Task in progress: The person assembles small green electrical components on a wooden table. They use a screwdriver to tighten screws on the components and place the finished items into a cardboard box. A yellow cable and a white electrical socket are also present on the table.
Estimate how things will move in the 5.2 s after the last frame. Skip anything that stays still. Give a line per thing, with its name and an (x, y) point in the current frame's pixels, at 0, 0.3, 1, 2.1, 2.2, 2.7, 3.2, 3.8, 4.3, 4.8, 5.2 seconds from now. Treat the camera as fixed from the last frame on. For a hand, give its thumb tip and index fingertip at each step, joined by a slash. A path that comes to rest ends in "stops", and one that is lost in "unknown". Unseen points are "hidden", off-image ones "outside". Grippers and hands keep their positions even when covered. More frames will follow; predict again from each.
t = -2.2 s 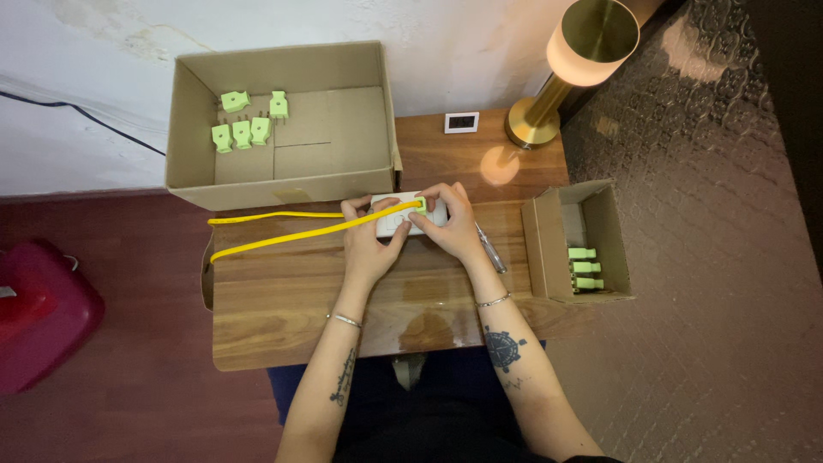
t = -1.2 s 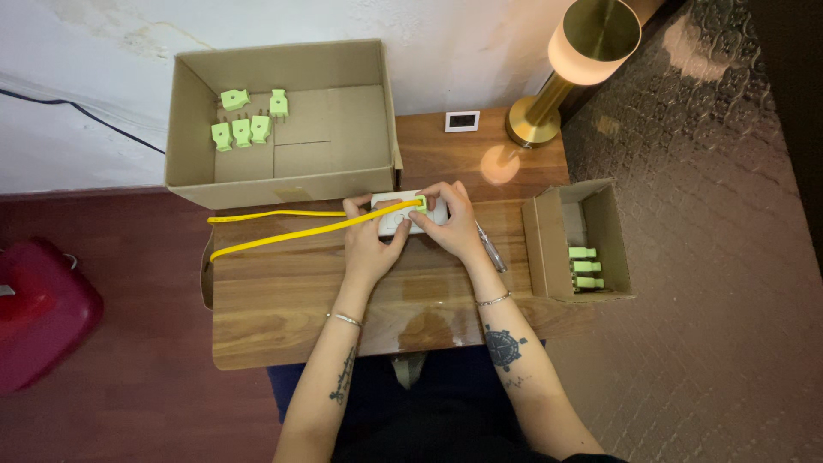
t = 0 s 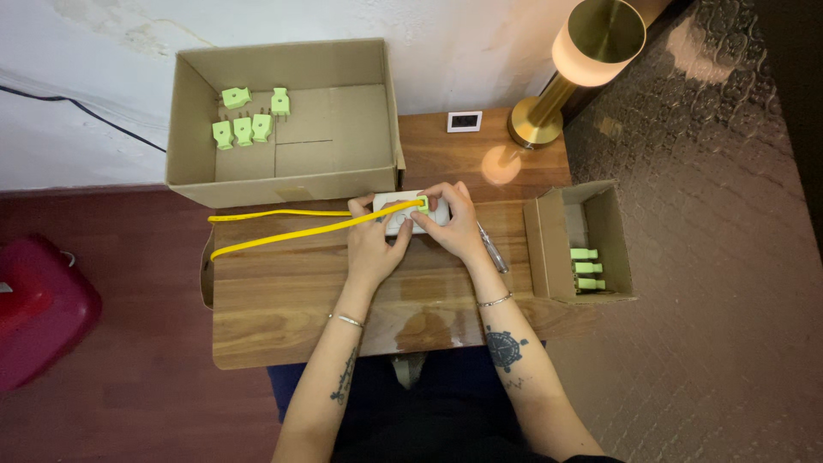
left hand: (414, 223)/(408, 205) (412, 221)/(400, 194) (401, 213)/(387, 195) (402, 214)/(387, 195) (402, 216)/(388, 196) (401, 213)/(381, 194) (401, 215)/(382, 196) (401, 215)/(379, 195) (407, 217)/(376, 196) (410, 221)/(383, 195) (423, 234)/(404, 196)

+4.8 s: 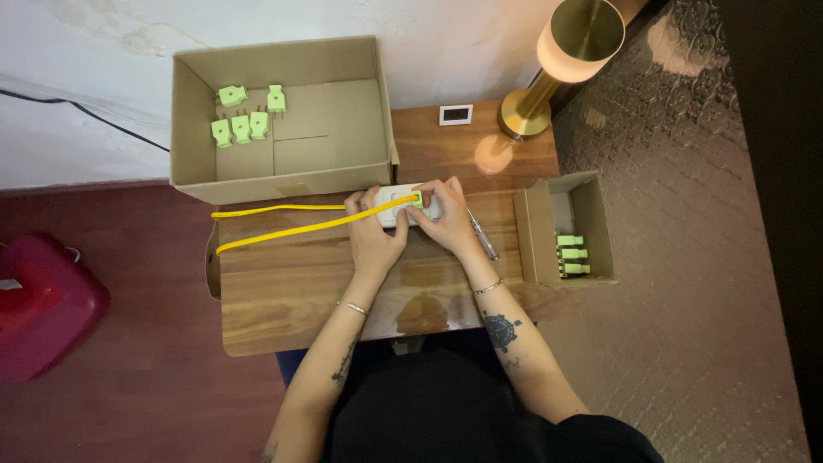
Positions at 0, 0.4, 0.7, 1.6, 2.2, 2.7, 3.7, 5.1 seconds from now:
left hand: (405, 213)/(378, 189) (418, 225)/(398, 189) stops

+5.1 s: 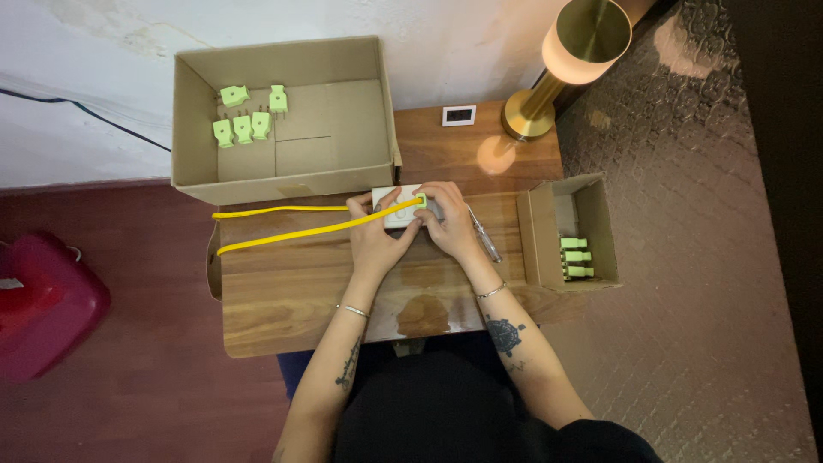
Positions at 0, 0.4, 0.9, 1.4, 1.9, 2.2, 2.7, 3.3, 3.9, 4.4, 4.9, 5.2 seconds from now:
green plug with yellow cable: (420, 201) (421, 201) (421, 201) (421, 208) (426, 230) (435, 241) (435, 253) (445, 249) stops
left hand: (421, 222)/(400, 188) (421, 222)/(401, 188) (420, 223)/(400, 189) (418, 224)/(400, 189) (418, 245)/(416, 224) (426, 277)/(417, 273) (431, 262)/(432, 245) (444, 262)/(437, 245) stops
right hand: (411, 209)/(416, 195) (412, 209)/(417, 195) (412, 210)/(418, 195) (411, 216)/(416, 198) (421, 240)/(423, 222) (428, 250)/(432, 235) (439, 260)/(436, 251) (481, 241)/(482, 234) (477, 244)/(488, 242) (487, 238)/(494, 235) (469, 241)/(476, 237) (465, 242)/(472, 240)

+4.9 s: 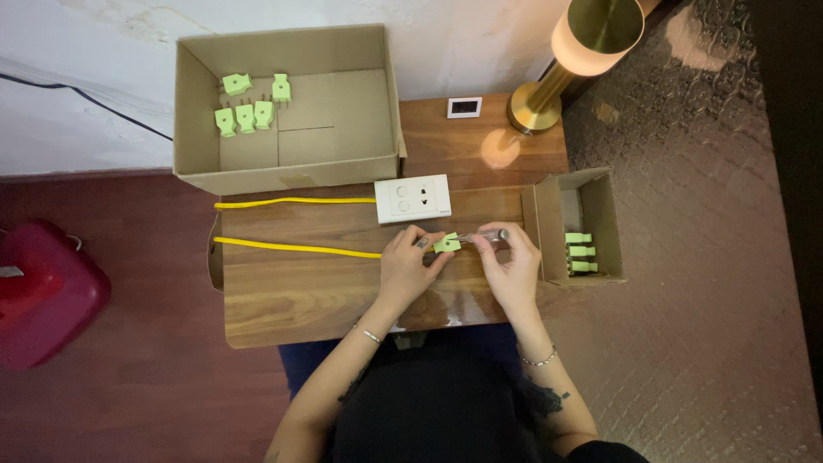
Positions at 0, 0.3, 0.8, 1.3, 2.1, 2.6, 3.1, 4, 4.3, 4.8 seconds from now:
clear-handled screwdriver: (481, 237) (479, 238) (469, 234) (458, 233) (460, 235) (454, 239) (453, 242) (454, 242) (457, 235) (455, 244)
right hand: (474, 235)/(480, 232) (470, 236)/(477, 234) (456, 235)/(465, 234) (448, 235)/(454, 231) (454, 247)/(450, 216) (457, 241)/(444, 236) (442, 249)/(442, 235) (449, 246)/(446, 236) (455, 241)/(443, 215) (441, 250)/(445, 239)

